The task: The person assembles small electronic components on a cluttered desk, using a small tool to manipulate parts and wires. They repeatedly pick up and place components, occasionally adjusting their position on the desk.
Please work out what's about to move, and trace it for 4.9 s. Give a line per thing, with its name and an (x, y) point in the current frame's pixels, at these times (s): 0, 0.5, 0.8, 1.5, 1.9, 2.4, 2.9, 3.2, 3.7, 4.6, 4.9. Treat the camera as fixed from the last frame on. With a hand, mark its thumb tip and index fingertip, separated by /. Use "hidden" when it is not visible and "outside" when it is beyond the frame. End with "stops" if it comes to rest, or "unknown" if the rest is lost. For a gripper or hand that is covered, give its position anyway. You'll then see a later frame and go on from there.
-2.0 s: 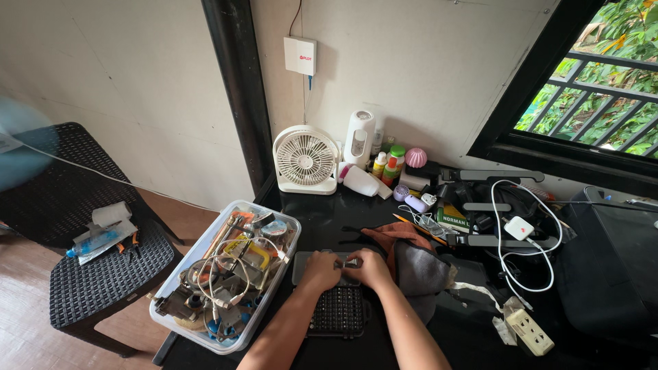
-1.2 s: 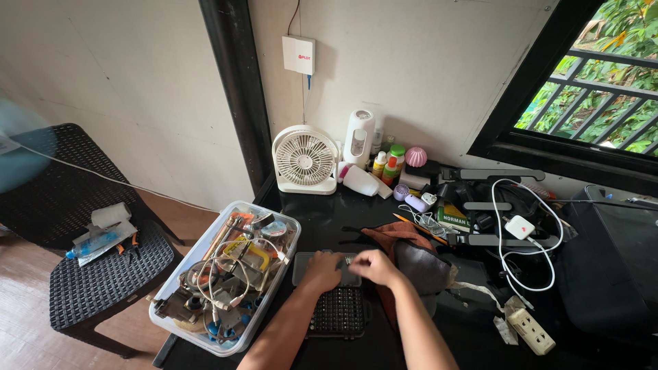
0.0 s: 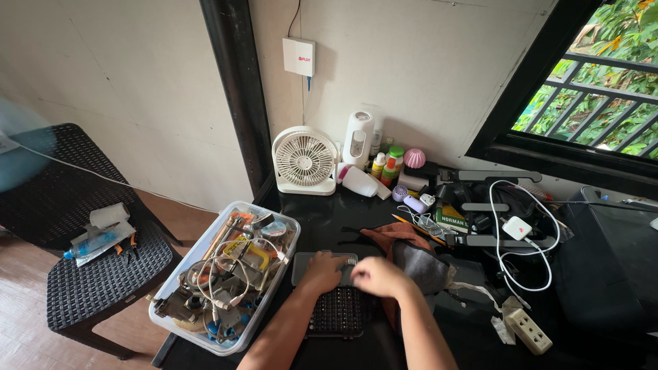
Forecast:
left hand: (338, 272)/(348, 256) (336, 268)/(340, 257) (334, 266)/(332, 254) (333, 272)/(331, 265) (334, 266)/(333, 256) (335, 268)/(332, 258) (335, 271)/(329, 260) (335, 270)/(330, 259) (337, 270)/(339, 262) stops
right hand: (356, 282)/(353, 277) (353, 256)/(349, 249) (358, 301)/(347, 291) (356, 307)/(349, 302) (366, 251)/(361, 248) (346, 263)/(345, 256) (350, 263)/(345, 257) (349, 264)/(345, 258) (350, 264)/(345, 258) (355, 258)/(354, 254) (356, 302)/(355, 296)

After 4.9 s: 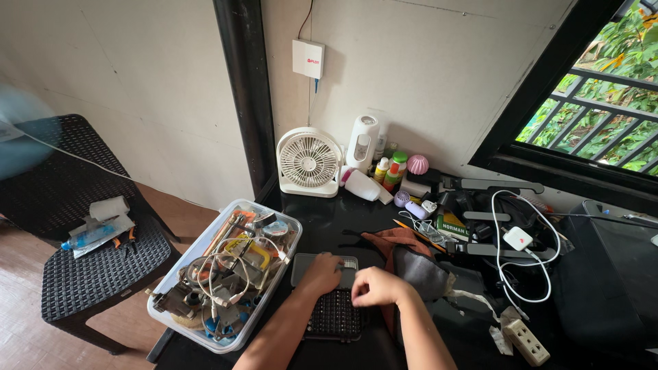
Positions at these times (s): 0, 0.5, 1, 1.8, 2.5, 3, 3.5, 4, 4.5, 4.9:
small metal screwdriver bit: hidden hidden (356, 271) (346, 262) (345, 263) (345, 262) (345, 262) (345, 262) hidden hidden
right hand: (356, 305)/(356, 299) (359, 322)/(355, 318) (358, 279)/(360, 276) (353, 260)/(353, 256) (352, 264)/(352, 260) (349, 279)/(350, 274) (361, 327)/(358, 323) (357, 306)/(357, 305) (345, 270)/(349, 267) (348, 261)/(350, 257)

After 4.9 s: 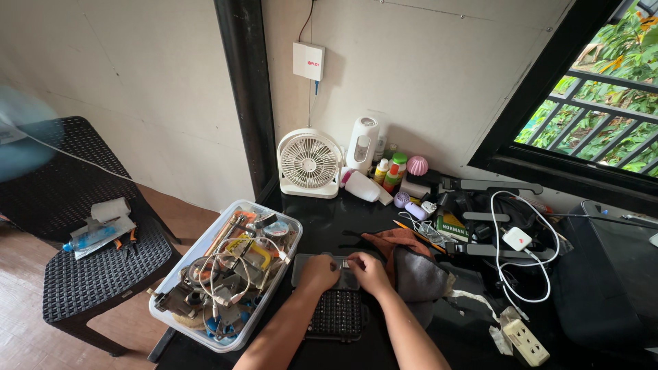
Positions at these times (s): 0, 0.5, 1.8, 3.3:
right hand: (348, 262)/(349, 258) (348, 264)/(349, 260) (351, 307)/(349, 301) (353, 263)/(354, 260)

